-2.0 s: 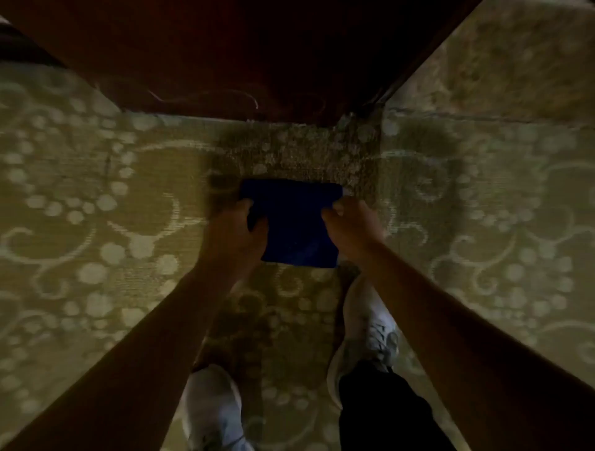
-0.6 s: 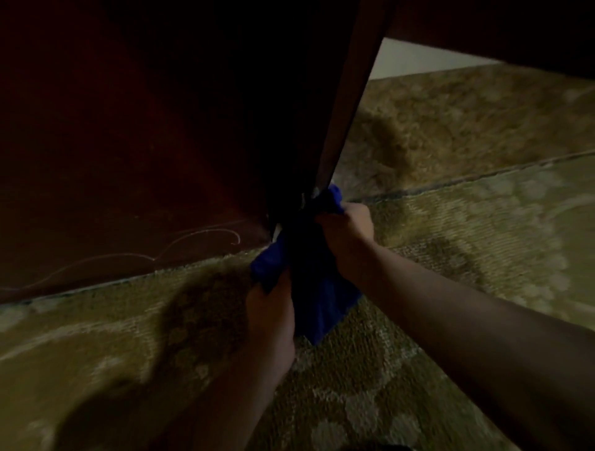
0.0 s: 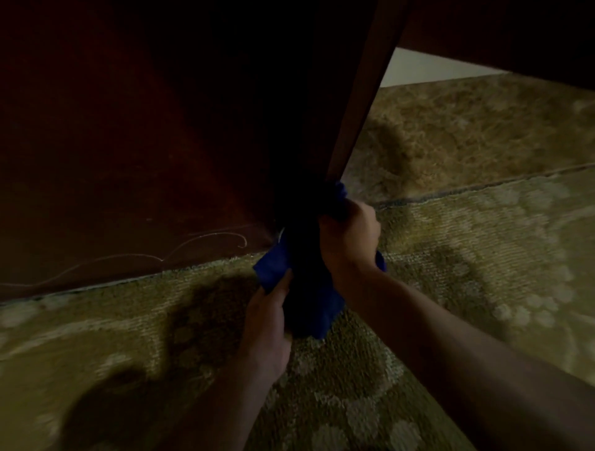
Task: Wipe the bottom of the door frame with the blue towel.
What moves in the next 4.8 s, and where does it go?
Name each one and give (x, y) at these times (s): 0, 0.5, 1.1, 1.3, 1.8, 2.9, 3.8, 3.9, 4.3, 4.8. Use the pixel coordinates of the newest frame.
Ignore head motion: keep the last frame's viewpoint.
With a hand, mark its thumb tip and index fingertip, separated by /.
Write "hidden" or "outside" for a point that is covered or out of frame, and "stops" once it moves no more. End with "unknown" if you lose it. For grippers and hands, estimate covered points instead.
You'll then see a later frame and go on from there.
blue towel: (306, 270) (300, 292) (289, 277) (287, 277) (265, 287) (248, 298) (232, 301) (234, 300) (206, 267) (220, 286)
left hand: (292, 271)/(295, 260) (264, 282)/(279, 288) (265, 273)/(275, 266) (263, 273)/(268, 264) (228, 275)/(225, 289) (216, 309)/(208, 299) (182, 278)/(187, 278) (193, 287)/(188, 281) (147, 264)/(152, 245) (171, 271)/(174, 258)
right hand: (333, 206)/(325, 216) (321, 256)/(319, 264) (302, 218)/(301, 220) (302, 208)/(302, 214) (286, 226)/(289, 220) (261, 270)/(265, 254) (258, 269)/(249, 269) (264, 270)/(259, 269) (247, 230)/(253, 206) (246, 251)/(247, 233)

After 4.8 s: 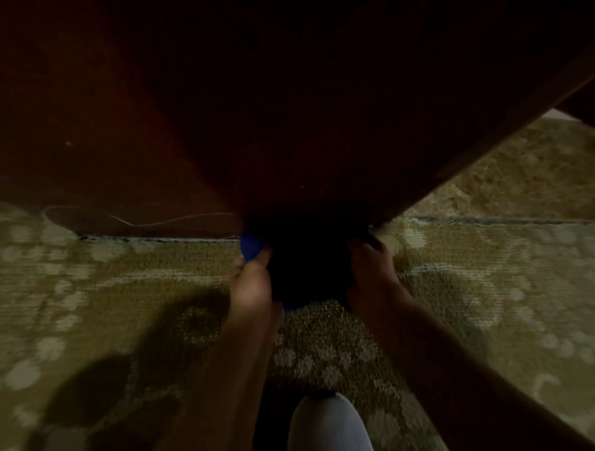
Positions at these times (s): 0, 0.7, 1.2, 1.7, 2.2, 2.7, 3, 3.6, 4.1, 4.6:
blue towel: (309, 263) (285, 277) (227, 257) (254, 247) (238, 269) (115, 290) (115, 271) (89, 235) (170, 243) (130, 247)
left hand: (269, 240)/(266, 229) (241, 260)/(244, 250) (176, 234)/(182, 228) (187, 229)/(192, 214) (182, 240)/(184, 236) (48, 260)/(67, 259) (58, 239)/(73, 232) outside/(6, 188) (91, 202)/(93, 183) (20, 211)/(17, 187)
right hand: (343, 235)/(340, 219) (309, 247)/(311, 239) (263, 230)/(268, 220) (300, 212)/(301, 192) (280, 244)/(282, 234) (159, 260)/(155, 252) (135, 238)/(154, 230) (126, 201)/(147, 191) (219, 207)/(215, 208) (172, 203)/(180, 187)

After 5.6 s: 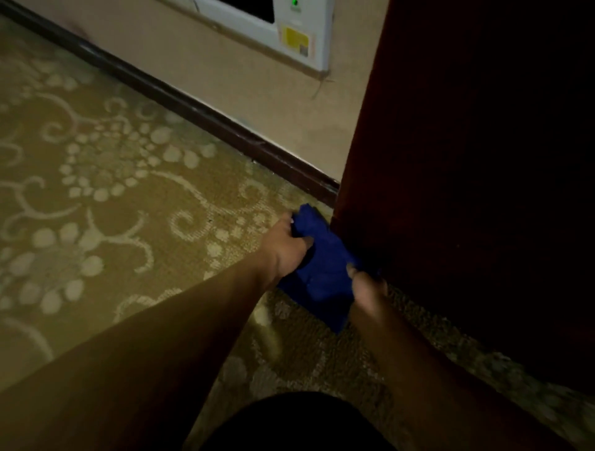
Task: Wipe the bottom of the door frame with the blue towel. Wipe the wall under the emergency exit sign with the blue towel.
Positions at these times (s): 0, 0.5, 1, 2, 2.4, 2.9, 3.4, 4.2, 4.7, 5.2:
blue towel: (324, 268) (325, 265) (336, 269) (333, 243) (344, 192) (282, 237) (267, 214) (291, 213) (273, 195) (287, 197)
left hand: (315, 238)/(305, 217) (306, 227)/(314, 211) (316, 223)/(327, 211) (319, 225)/(331, 200) (323, 178)/(334, 154) (266, 204)/(270, 205) (243, 181)/(249, 188) (272, 198)/(268, 201) (254, 170)/(258, 173) (272, 184)/(281, 191)

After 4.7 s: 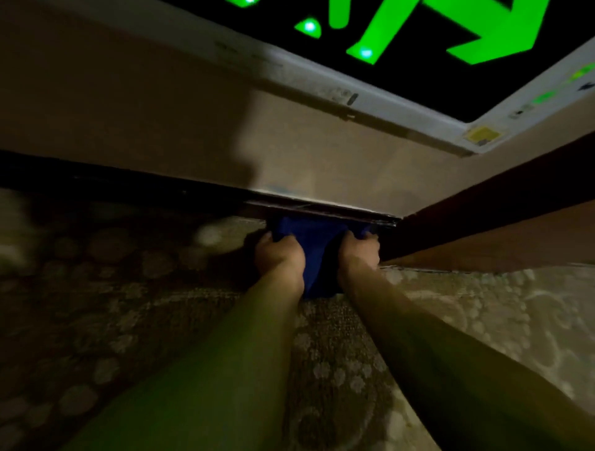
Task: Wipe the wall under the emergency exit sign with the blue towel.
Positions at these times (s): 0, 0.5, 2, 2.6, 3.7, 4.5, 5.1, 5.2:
blue towel: (319, 251) (342, 248) (297, 249) (287, 244) (294, 251) (241, 243) (242, 240) (234, 239)
left hand: (287, 234)/(274, 232) (321, 241)/(314, 241) (276, 251)/(271, 241) (271, 253)/(267, 242) (276, 252)/(269, 245) (189, 220)/(180, 226) (199, 219)/(199, 222) (198, 221)/(201, 223)
right hand: (352, 227)/(356, 231) (379, 227)/(379, 228) (320, 215)/(324, 215) (305, 212)/(308, 211) (318, 225)/(323, 229) (266, 223)/(267, 217) (288, 215)/(291, 214) (271, 214)/(273, 212)

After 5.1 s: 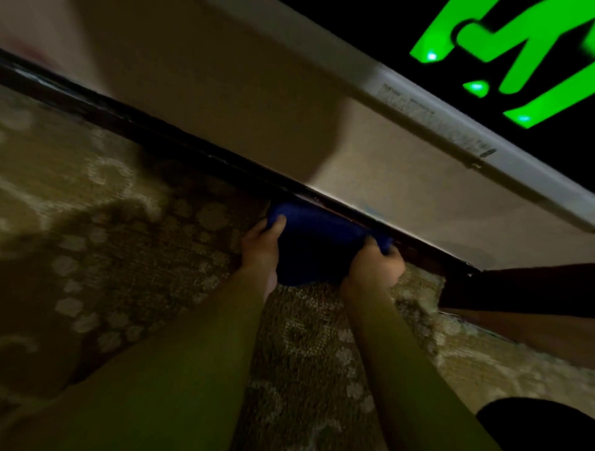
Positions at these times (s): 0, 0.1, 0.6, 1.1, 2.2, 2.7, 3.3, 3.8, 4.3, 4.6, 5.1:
blue towel: (318, 244) (311, 241) (293, 217) (321, 226) (280, 243) (280, 251) (285, 229) (235, 217) (254, 222) (219, 208) (224, 209)
left hand: (288, 214)/(283, 216) (286, 216)/(286, 217) (281, 221)/(286, 220) (267, 224)/(276, 220) (249, 230)/(253, 219) (249, 223)/(249, 216) (250, 184)/(254, 193) (201, 191)/(199, 192) (217, 188)/(212, 188) stops
right hand: (367, 234)/(370, 233) (352, 228)/(354, 227) (315, 203)/(315, 206) (286, 200)/(289, 201) (302, 243)/(312, 233) (304, 243)/(308, 236) (310, 230)/(322, 232) (261, 198)/(269, 195) (303, 201)/(317, 209) (233, 174)/(238, 176) (241, 179)/(250, 175)

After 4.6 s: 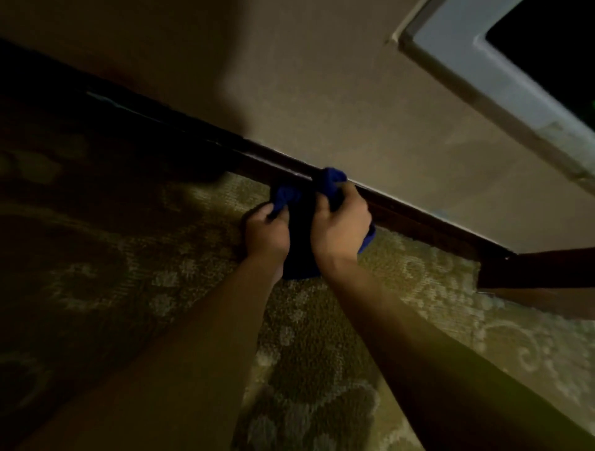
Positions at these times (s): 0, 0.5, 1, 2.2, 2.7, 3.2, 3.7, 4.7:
blue towel: (303, 225) (307, 226) (306, 229) (282, 223) (297, 222) (284, 199) (261, 207) (247, 211)
left hand: (289, 207)/(289, 203) (290, 206)/(282, 202) (288, 206)/(293, 203) (260, 192)/(239, 186) (262, 192)/(254, 186) (241, 194)/(230, 194) (219, 192)/(199, 189) (203, 201)/(181, 196)
right hand: (326, 193)/(327, 193) (334, 196)/(337, 191) (328, 196)/(333, 193) (312, 204)/(303, 197) (323, 207)/(322, 206) (320, 181)/(319, 186) (289, 175)/(295, 180) (278, 169)/(282, 176)

